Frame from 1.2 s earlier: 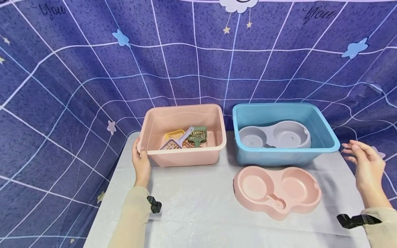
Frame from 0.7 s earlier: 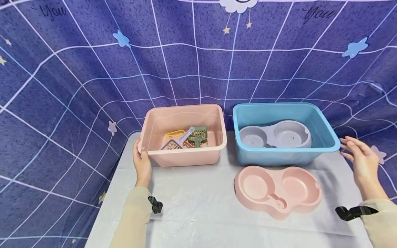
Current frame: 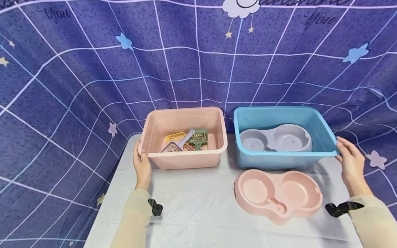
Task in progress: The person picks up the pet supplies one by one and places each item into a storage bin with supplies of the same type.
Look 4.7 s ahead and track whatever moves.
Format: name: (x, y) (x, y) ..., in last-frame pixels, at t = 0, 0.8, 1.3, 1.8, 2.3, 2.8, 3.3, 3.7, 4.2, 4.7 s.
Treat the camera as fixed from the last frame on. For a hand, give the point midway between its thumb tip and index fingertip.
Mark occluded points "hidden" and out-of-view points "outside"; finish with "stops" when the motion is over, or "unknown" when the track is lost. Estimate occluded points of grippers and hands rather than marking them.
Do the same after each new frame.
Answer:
left hand: (137, 145) (137, 145) (136, 145) (135, 153) (145, 165) (159, 171) (172, 171) (181, 173) (193, 175) (203, 178)

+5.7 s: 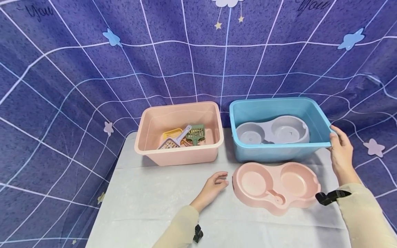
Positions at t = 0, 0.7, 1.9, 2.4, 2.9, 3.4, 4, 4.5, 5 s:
pink double pet bowl: (277, 187) (277, 187) (277, 187) (277, 186) (275, 186) (273, 186) (267, 187) stops
left hand: (223, 177) (231, 178) (235, 174) (235, 173) (233, 174) (229, 176) (223, 177) (221, 176) (218, 174)

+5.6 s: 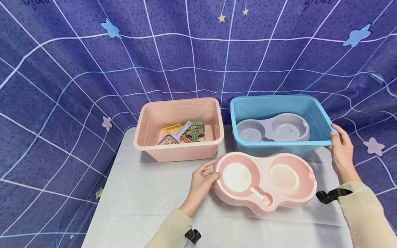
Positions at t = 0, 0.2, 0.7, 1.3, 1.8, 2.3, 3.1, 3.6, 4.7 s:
pink double pet bowl: (265, 180) (266, 179) (270, 176) (273, 173) (275, 165) (277, 159) (279, 149) (279, 143) (283, 127)
left hand: (213, 168) (213, 167) (214, 164) (215, 160) (216, 154) (218, 149) (219, 142) (220, 137) (228, 120)

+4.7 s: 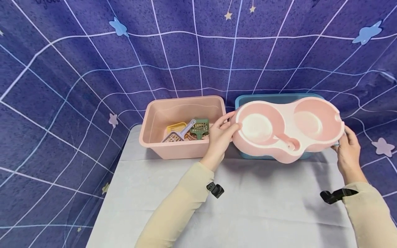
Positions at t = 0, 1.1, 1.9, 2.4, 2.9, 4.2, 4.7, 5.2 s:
pink double pet bowl: (288, 126) (289, 116) (290, 106) (289, 110) (286, 116) (284, 120) stops
left hand: (233, 118) (238, 108) (242, 99) (245, 102) (247, 108) (239, 112) (233, 117) (224, 126)

